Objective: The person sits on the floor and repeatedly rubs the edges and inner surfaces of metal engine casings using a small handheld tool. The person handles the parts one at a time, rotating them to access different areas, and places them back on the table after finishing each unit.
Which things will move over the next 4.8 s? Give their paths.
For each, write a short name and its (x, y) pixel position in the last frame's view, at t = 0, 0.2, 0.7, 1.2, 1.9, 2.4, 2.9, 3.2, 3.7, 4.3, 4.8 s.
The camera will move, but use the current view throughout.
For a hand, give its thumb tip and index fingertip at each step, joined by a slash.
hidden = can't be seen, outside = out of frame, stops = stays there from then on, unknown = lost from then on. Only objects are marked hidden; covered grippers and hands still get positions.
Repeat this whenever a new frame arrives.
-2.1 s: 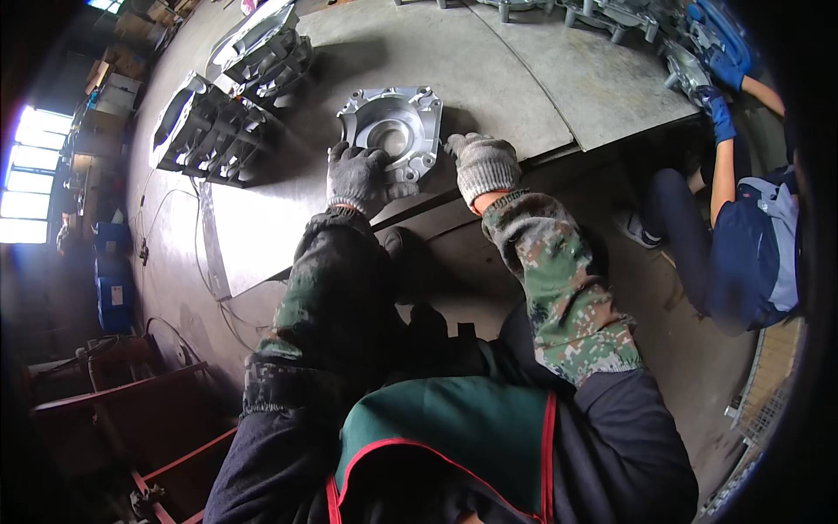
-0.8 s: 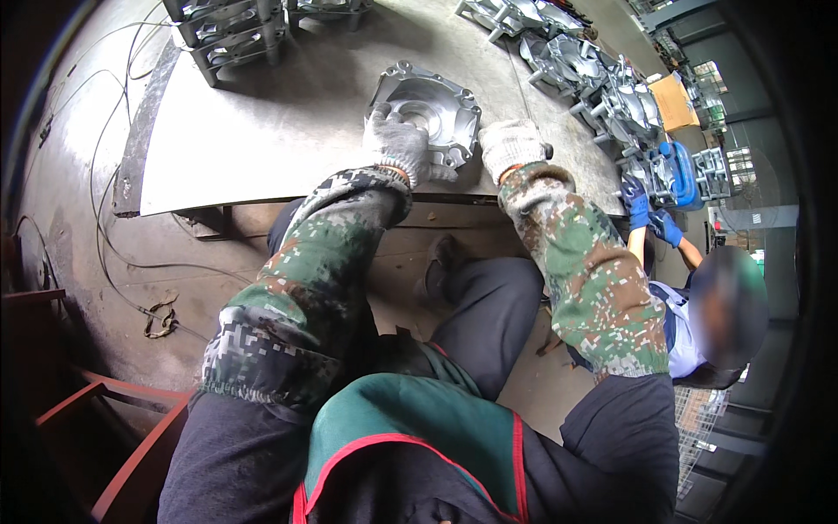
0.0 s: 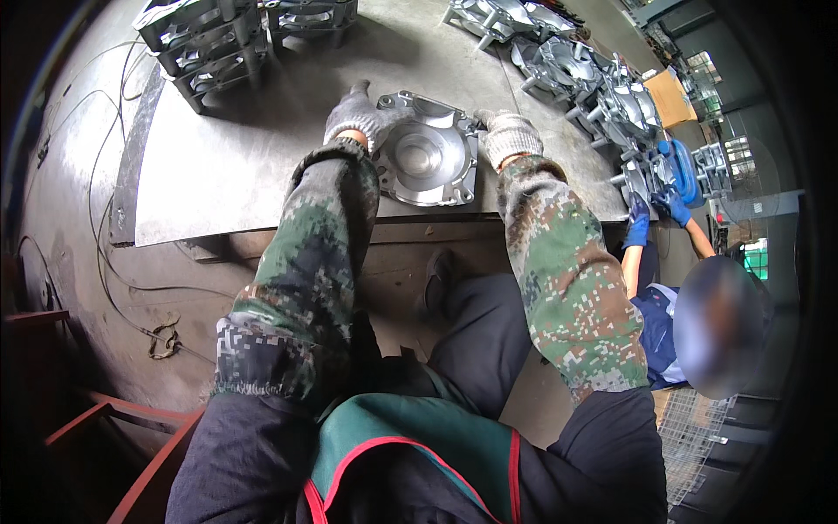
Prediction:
silver metal engine casing: (424, 151) (429, 151) (434, 150) (432, 150) (435, 148) (454, 144) (453, 143) (445, 142) (432, 150) (428, 155) (432, 164)
small handheld deburring tool: (477, 127) (474, 121) (475, 120) (467, 115) (484, 138) (499, 169) (499, 178) (522, 172) (498, 164) (491, 156) (484, 180)
left hand: (411, 117)/(361, 85) (417, 129)/(381, 91) (399, 124)/(394, 94) (397, 123)/(390, 93) (398, 123)/(390, 94) (417, 126)/(403, 98) (414, 126)/(400, 104) (454, 141)/(394, 96) (466, 210)/(443, 178) (451, 209)/(434, 187) (461, 221)/(441, 192)
right hand: (486, 133)/(480, 119) (482, 128)/(477, 119) (484, 126)/(493, 121) (480, 122)/(478, 120) (495, 142)/(494, 139) (504, 174)/(501, 168) (507, 180)/(509, 173) (531, 181)/(536, 178) (501, 175)/(504, 157) (501, 167)/(503, 155) (497, 189)/(492, 178)

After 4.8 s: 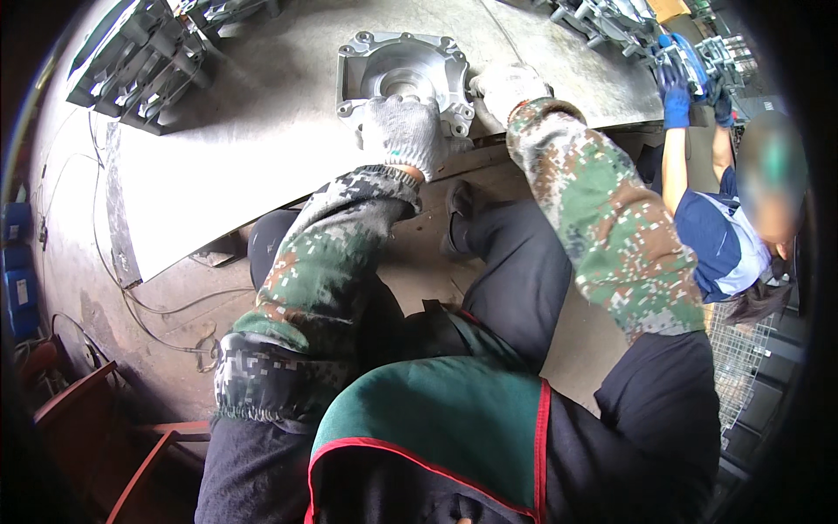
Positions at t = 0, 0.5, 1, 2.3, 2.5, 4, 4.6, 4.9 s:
silver metal engine casing: (403, 86) (393, 73) (399, 73) (397, 72) (392, 74) (425, 83) stops
small handheld deburring tool: (471, 89) (470, 83) (467, 56) (463, 71) (453, 93) (475, 46) stops
left hand: (456, 138)/(423, 113) (449, 134)/(412, 104) (449, 135)/(411, 114) (448, 142)/(405, 115) (442, 140)/(400, 115) (377, 71)/(368, 73) (382, 70)/(375, 71) (384, 68)/(376, 70)
right hand: (488, 95)/(479, 85) (481, 95)/(456, 82) (479, 53)/(456, 40) (476, 87)/(463, 73) (464, 110)/(455, 99) (484, 40)/(485, 40) (480, 49)/(477, 48) (482, 41)/(480, 37)

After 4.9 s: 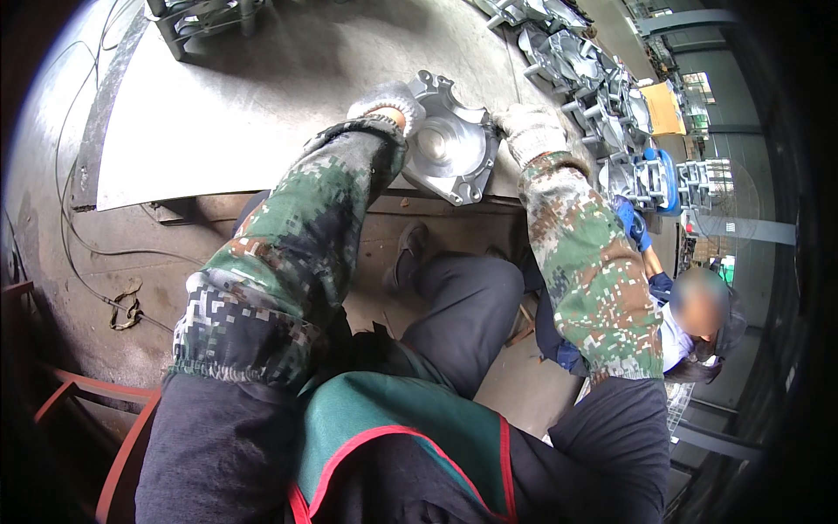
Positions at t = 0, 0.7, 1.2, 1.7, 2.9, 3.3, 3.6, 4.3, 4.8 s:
silver metal engine casing: (446, 139) (443, 135) (453, 131) (460, 129) (428, 99) outside outside outside outside
small handheld deburring tool: (496, 122) (494, 142) (494, 161) (499, 179) (500, 154) (500, 144) (496, 130) (505, 141) (492, 173)
left hand: (415, 111)/(403, 107) (408, 109)/(395, 104) (427, 115)/(414, 107) (427, 115)/(417, 110) (409, 126)/(411, 121) outside outside outside (490, 13)/outside
right hand: (503, 123)/(502, 118) (505, 143)/(506, 136) (505, 170)/(496, 162) (504, 186)/(507, 178) (487, 154)/(493, 148) (489, 144)/(492, 137) (489, 122)/(488, 122) (494, 141)/(500, 133) (485, 181)/(486, 172)

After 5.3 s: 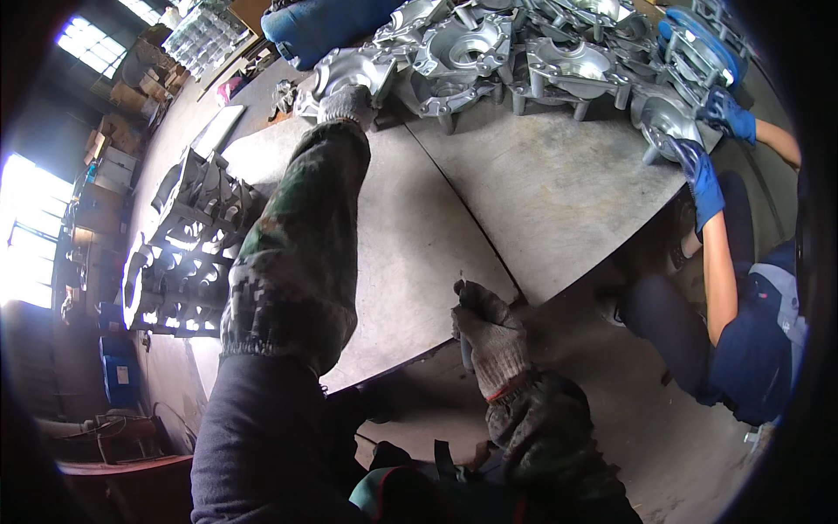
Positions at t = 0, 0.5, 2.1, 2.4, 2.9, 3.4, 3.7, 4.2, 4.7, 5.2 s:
silver metal engine casing: (351, 80) (336, 123) (347, 305) (346, 304) (362, 287) (373, 285) (378, 279) (347, 290) (379, 302) (385, 295)
small handheld deburring tool: (462, 291) (467, 250) (418, 257) (416, 284) (452, 273) (410, 224) (414, 226) (438, 247) (370, 245) (369, 249)
left hand: (376, 107)/(363, 90) (332, 158)/(336, 143) (368, 370)/(358, 340) (370, 361)/(359, 334) (410, 334)/(388, 318) (407, 336)/(398, 321) (407, 332)/(400, 321) (382, 298)/(349, 272) (325, 308)/(297, 279) (321, 302)/(316, 281)
right hand: (455, 311)/(460, 288) (456, 264)/(459, 245) (436, 278)/(443, 273) (415, 290)/(430, 287) (452, 291)/(454, 268) (416, 225)/(427, 212) (427, 234)/(433, 219) (431, 264)/(442, 243) (378, 260)/(377, 230) (378, 264)/(373, 238)

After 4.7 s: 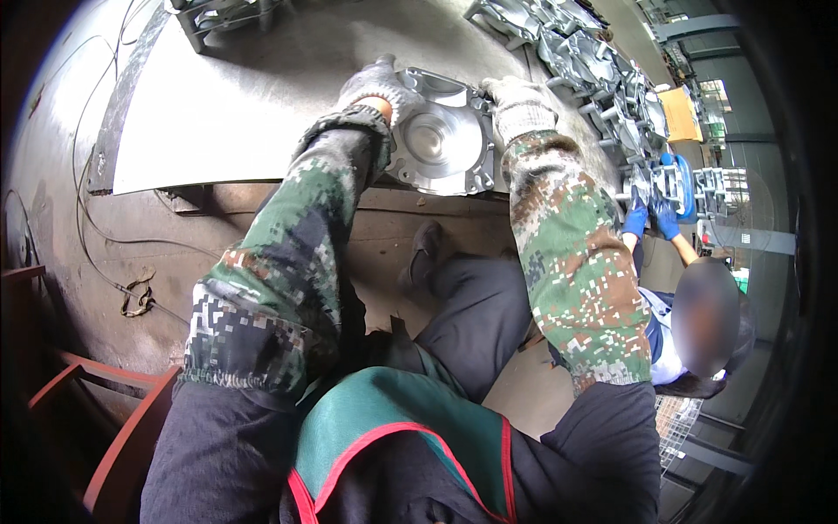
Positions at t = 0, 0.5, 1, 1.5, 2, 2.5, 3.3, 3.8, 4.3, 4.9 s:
silver metal engine casing: (436, 134) (443, 132) (449, 132) (450, 131) (448, 131) (450, 131) (449, 130) (460, 127) (455, 118) (458, 118)
small handheld deburring tool: (483, 92) (484, 93) (496, 90) (489, 90) (483, 89) (484, 94) (482, 91) (509, 131) (506, 147) (505, 149)
left hand: (418, 102)/(388, 60) (409, 95)/(407, 76) (419, 98)/(413, 72) (421, 100)/(415, 76) (414, 98)/(409, 73) (417, 97)/(412, 72) (417, 98)/(413, 74) (424, 89)/(418, 72) (420, 90)/(412, 75) (420, 87)/(408, 73)
right hand: (486, 105)/(495, 88) (486, 108)/(490, 90) (495, 108)/(497, 95) (492, 106)/(492, 96) (490, 110)/(489, 103) (487, 99)/(486, 96) (483, 107)/(485, 100) (496, 127)/(507, 118) (512, 143)/(516, 133) (511, 152)/(509, 143)

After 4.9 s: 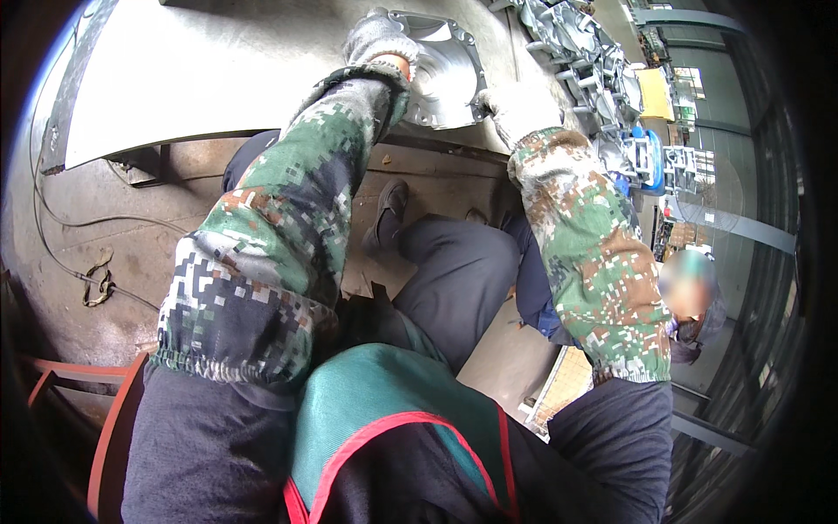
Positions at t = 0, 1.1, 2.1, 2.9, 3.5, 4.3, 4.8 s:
silver metal engine casing: (433, 71) (410, 68) (419, 70) (419, 70) (417, 67) (415, 64) (402, 47)
small handheld deburring tool: (482, 105) (469, 93) (476, 95) (511, 79) (472, 84) (461, 87) (490, 88)
left hand: (396, 38)/(383, 24) (427, 132)/(411, 97) (426, 142)/(411, 98) (413, 137)/(397, 101) (418, 139)/(403, 101) (416, 130)/(403, 100) (457, 96)/(416, 56)
right hand: (488, 108)/(485, 99) (473, 104)/(483, 86) (486, 110)/(491, 100) (504, 69)/(508, 82) (480, 91)/(475, 81) (465, 104)/(461, 92) (478, 99)/(476, 91)

